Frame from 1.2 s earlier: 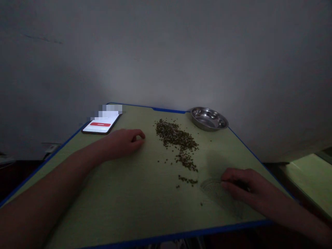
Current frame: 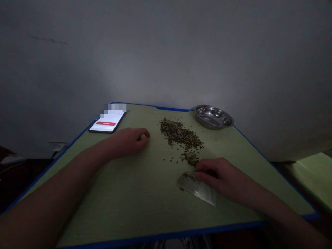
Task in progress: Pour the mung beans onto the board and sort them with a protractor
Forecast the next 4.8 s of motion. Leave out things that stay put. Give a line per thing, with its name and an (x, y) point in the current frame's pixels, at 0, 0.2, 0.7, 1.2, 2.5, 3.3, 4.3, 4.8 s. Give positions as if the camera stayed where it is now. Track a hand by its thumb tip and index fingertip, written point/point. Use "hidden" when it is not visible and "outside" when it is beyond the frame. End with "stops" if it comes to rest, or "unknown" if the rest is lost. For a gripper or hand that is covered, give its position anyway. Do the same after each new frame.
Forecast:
clear plastic protractor: (198, 187) (194, 203) (211, 206) (215, 181) (221, 190) (212, 217) (204, 218) (200, 185)
right hand: (196, 175)/(199, 184) (192, 189)/(193, 196) (208, 193)/(208, 199) (213, 169)/(217, 179) (217, 183)/(220, 194) (206, 202)/(206, 208) (199, 206)/(203, 216) (198, 178)/(202, 188)

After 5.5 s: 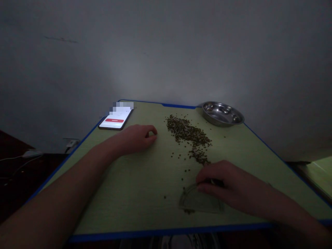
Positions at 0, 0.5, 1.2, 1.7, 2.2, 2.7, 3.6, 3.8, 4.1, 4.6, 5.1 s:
clear plastic protractor: (201, 199) (205, 218) (173, 189) (184, 209) (200, 180) (197, 195) (189, 207) (193, 215) (201, 175) (198, 182) (209, 212)
right hand: (197, 187)/(199, 193) (200, 204)/(201, 209) (171, 177)/(170, 181) (181, 197)/(181, 202) (193, 171)/(196, 178) (191, 183)/(191, 187) (183, 193)/(186, 200) (185, 204)/(188, 209) (197, 165)/(203, 173) (193, 172)/(197, 178) (201, 204)/(202, 202)

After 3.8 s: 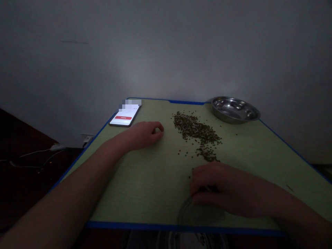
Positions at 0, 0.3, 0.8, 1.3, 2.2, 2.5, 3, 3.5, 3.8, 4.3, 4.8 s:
clear plastic protractor: (200, 213) (209, 173) (205, 180) (217, 211) (207, 196) (207, 212) (216, 165) (213, 171) (210, 195) (208, 208) (226, 205)
right hand: (192, 201)/(195, 207) (205, 163)/(212, 172) (200, 170)/(205, 176) (209, 203)/(209, 201) (201, 184)/(203, 189) (200, 200)/(202, 200) (210, 158)/(217, 166) (209, 160)/(216, 167) (203, 183)/(205, 187) (201, 200)/(201, 199) (221, 196)/(226, 202)

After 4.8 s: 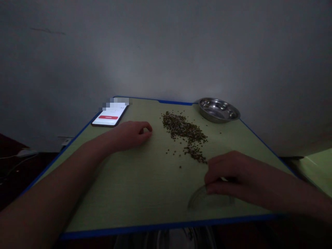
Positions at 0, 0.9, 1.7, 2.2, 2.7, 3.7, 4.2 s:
clear plastic protractor: (210, 200) (216, 175) (202, 144) (194, 147) (177, 145) (203, 181) (203, 208)
right hand: (206, 192)/(210, 198) (215, 164)/(219, 172) (198, 135)/(201, 140) (192, 139)/(196, 145) (175, 137)/(179, 142) (196, 169)/(200, 173) (196, 200)/(204, 202)

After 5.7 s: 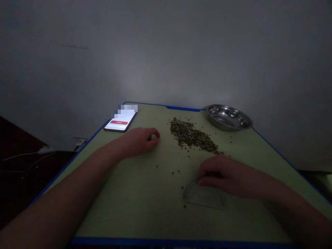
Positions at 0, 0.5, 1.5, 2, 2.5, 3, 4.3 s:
clear plastic protractor: (204, 194) (207, 225) (203, 226) (201, 183) (198, 223) (201, 170) (191, 190)
right hand: (198, 181)/(204, 187) (198, 214)/(204, 216) (196, 216)/(204, 220) (198, 172)/(201, 178) (190, 210)/(195, 215) (199, 163)/(205, 173) (187, 179)/(192, 186)

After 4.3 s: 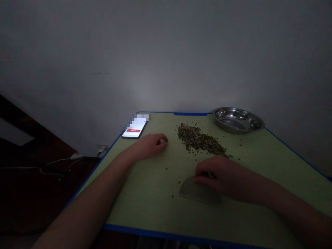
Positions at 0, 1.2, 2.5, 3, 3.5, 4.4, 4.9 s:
clear plastic protractor: (200, 191) (183, 191) (239, 229) (231, 208) (226, 209) (230, 229) (225, 214)
left hand: (167, 144)/(167, 143) (165, 141)/(167, 142) (167, 142)/(167, 142) (167, 142)/(167, 141) (164, 148)/(165, 148) (168, 137)/(166, 139) (150, 120)/(141, 118)
right hand: (195, 180)/(200, 187) (202, 184)/(192, 194) (233, 211)/(233, 218) (229, 197)/(226, 200) (222, 195)/(220, 200) (227, 217)/(223, 219) (230, 211)/(225, 211)

